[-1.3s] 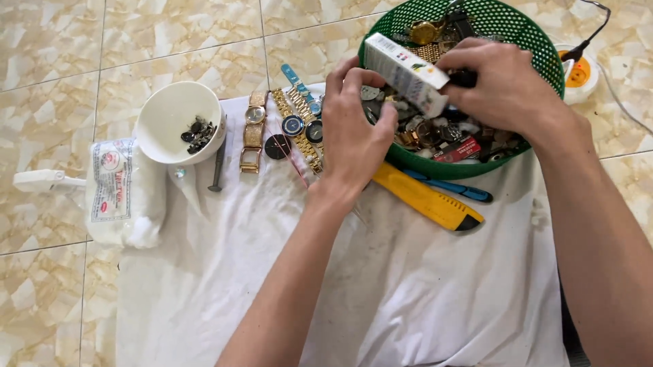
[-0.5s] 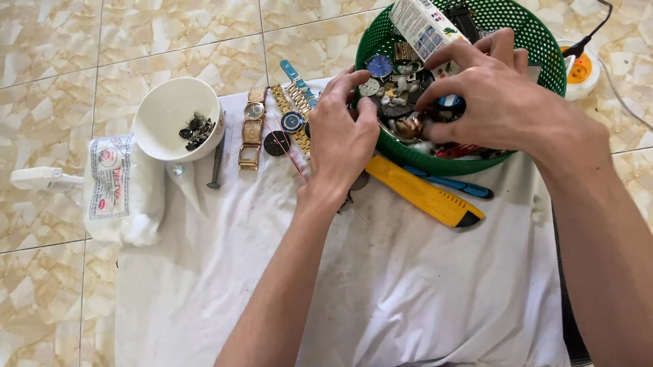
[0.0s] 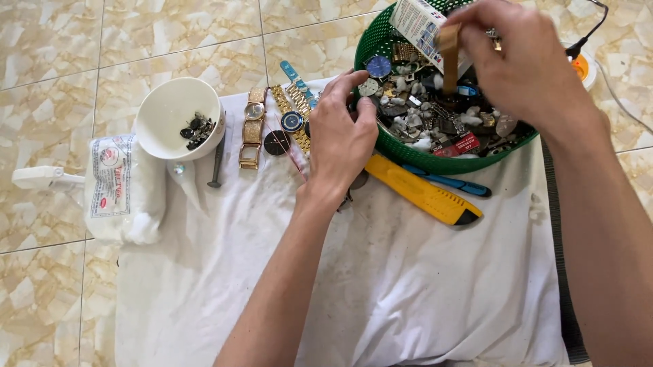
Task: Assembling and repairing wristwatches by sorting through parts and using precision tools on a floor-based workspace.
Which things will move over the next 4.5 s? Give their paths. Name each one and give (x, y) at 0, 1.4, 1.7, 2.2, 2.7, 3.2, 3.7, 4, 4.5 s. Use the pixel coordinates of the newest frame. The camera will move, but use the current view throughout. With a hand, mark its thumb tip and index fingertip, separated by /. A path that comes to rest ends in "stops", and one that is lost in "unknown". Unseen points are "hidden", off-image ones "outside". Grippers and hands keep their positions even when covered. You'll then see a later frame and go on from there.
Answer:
small red packet: (456, 146) (456, 146) (456, 146) (456, 146) (456, 146) (456, 146) (444, 138) (430, 124) hidden
left hand: (364, 102)/(366, 76) (361, 106)/(364, 77) (362, 105)/(364, 74) (362, 107)/(363, 74) (365, 105)/(367, 75) (398, 107)/(391, 71) (423, 102)/(426, 90) (430, 143)/(430, 80) (419, 93)/(414, 79)
right hand: (471, 33)/(450, 24) (387, 122)/(377, 96) (422, 70)/(419, 64) (402, 138)/(385, 79) (424, 116)/(420, 63) (409, 101)/(420, 74) (455, 142)/(447, 69) (440, 100)/(439, 70) (475, 109)/(458, 56)

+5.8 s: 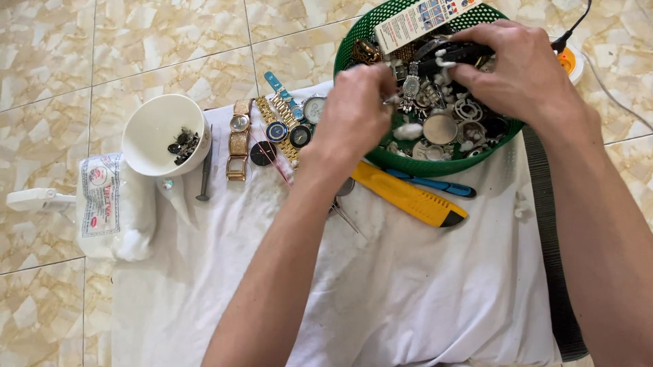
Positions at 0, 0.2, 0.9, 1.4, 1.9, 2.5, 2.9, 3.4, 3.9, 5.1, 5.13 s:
left hand: (384, 102)/(390, 95) (361, 96)/(383, 81) (425, 125)/(419, 98) (419, 153)/(407, 118) (450, 100)/(435, 109) (508, 136)/(481, 101) (389, 48)/(395, 50) (387, 91)/(389, 79) (400, 131)/(419, 92) (395, 137)/(408, 137) (395, 137)/(408, 138)
right hand: (460, 70)/(462, 34) (459, 65)/(460, 38) (472, 42)/(468, 50) (472, 41)/(463, 48) (465, 20)/(450, 58) outside/(463, 42) outside/(471, 35) (453, 89)/(451, 56) (454, 142)/(434, 62) (503, 36)/(492, 7) (502, 36)/(490, 9)

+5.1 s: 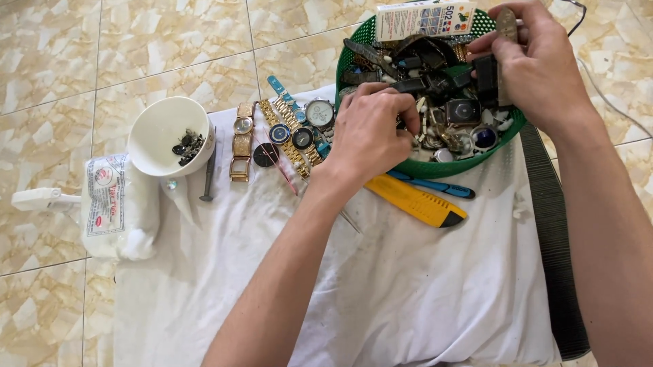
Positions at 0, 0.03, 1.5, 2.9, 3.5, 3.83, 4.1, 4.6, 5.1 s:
pink tweezers: (281, 170) (281, 170) (281, 170) (330, 156) (345, 167) (303, 148) (233, 212) stops
silver metal tweezers: (350, 220) (350, 220) (350, 220) (350, 220) (299, 210) (221, 213) (188, 203) (300, 161) (307, 170)
black watch case ring: (321, 199) (321, 199) (321, 199) (321, 199) (321, 199) (321, 199) (321, 199) (321, 199) (331, 188)
black stitched leather strap: hidden hidden (401, 88) (361, 133) stops
left hand: (395, 138)/(408, 137) (395, 138)/(407, 138) (419, 128)/(427, 115) (327, 185)/(309, 179) (321, 187)/(319, 199) (243, 178)/(263, 177) (228, 169)/(249, 170) (311, 191)/(289, 160) (345, 200)/(318, 179)
right hand: (500, 39)/(489, 12) (499, 39)/(488, 13) (443, 92)/(447, 59) (318, 150)/(317, 153) (340, 176)/(337, 156) (297, 154)/(305, 144) (272, 162)/(273, 162) (334, 157)/(332, 155) (333, 162)/(333, 151)

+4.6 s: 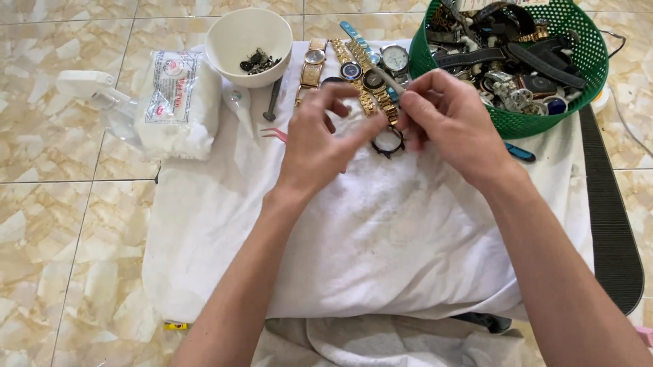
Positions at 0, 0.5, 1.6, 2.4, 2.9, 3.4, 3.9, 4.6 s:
silver metal tweezers: (392, 84) (383, 103) (377, 116) (401, 111) (400, 104) (396, 100) (394, 104) (398, 98)
black watch case ring: (387, 141) (385, 138) (336, 79) (354, 78) (370, 87) (361, 96) (367, 97) (374, 93)
left hand: (383, 123)/(358, 96) (396, 152)/(369, 130) (324, 76)/(335, 76) (338, 70)/(368, 64) (348, 79)/(370, 78) (348, 83)/(358, 89) (358, 87)/(367, 89) (362, 95)/(355, 105)
right hand: (404, 102)/(401, 101) (393, 113)/(393, 104) (378, 124)/(384, 118) (402, 120)/(404, 118) (405, 122)/(405, 119) (403, 113)/(401, 112) (399, 117)/(394, 117) (402, 110)/(402, 107)

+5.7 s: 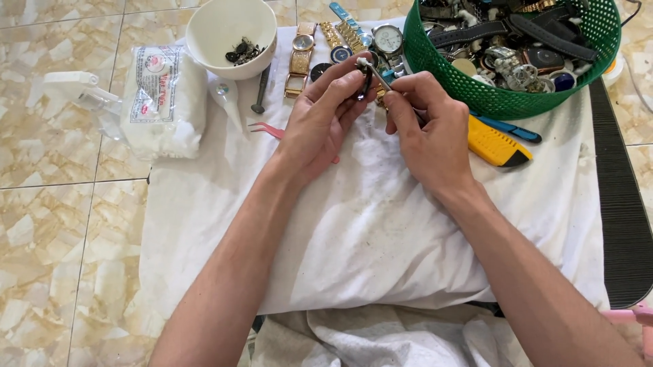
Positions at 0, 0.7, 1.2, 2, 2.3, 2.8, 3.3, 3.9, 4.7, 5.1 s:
left hand: (354, 79)/(367, 56) (355, 80)/(365, 53) (357, 78)/(361, 48) (357, 83)/(360, 52) (362, 78)/(358, 50) (362, 79)/(355, 49) (359, 80)/(349, 49) (356, 79)/(357, 60) stops
right hand: (388, 99)/(387, 97) (388, 101)/(389, 98) (389, 97)/(387, 96) (385, 99)/(384, 97) (386, 96)/(380, 94) (385, 96)/(378, 95) (382, 98)/(375, 98) (385, 99)/(378, 100) (386, 94)/(374, 97) (385, 97)/(372, 99)

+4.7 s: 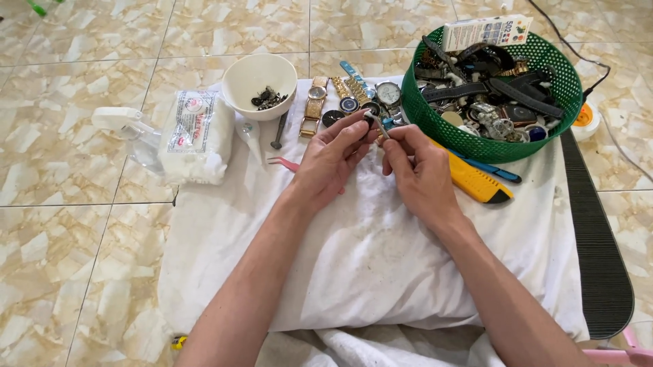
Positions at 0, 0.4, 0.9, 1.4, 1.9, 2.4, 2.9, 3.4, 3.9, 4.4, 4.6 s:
black watch case ring: (367, 121) (365, 122) (365, 120) (367, 120) (350, 117) (348, 103) (349, 113) (363, 124) (358, 125) stops
left hand: (361, 125)/(365, 111) (362, 124)/(364, 110) (360, 124)/(362, 109) (362, 126)/(365, 109) (348, 129)/(344, 110) (352, 110)/(344, 90) (358, 127)/(351, 98) (359, 134)/(365, 112) (352, 129)/(359, 106) (352, 127)/(354, 103) (350, 125)/(355, 101)

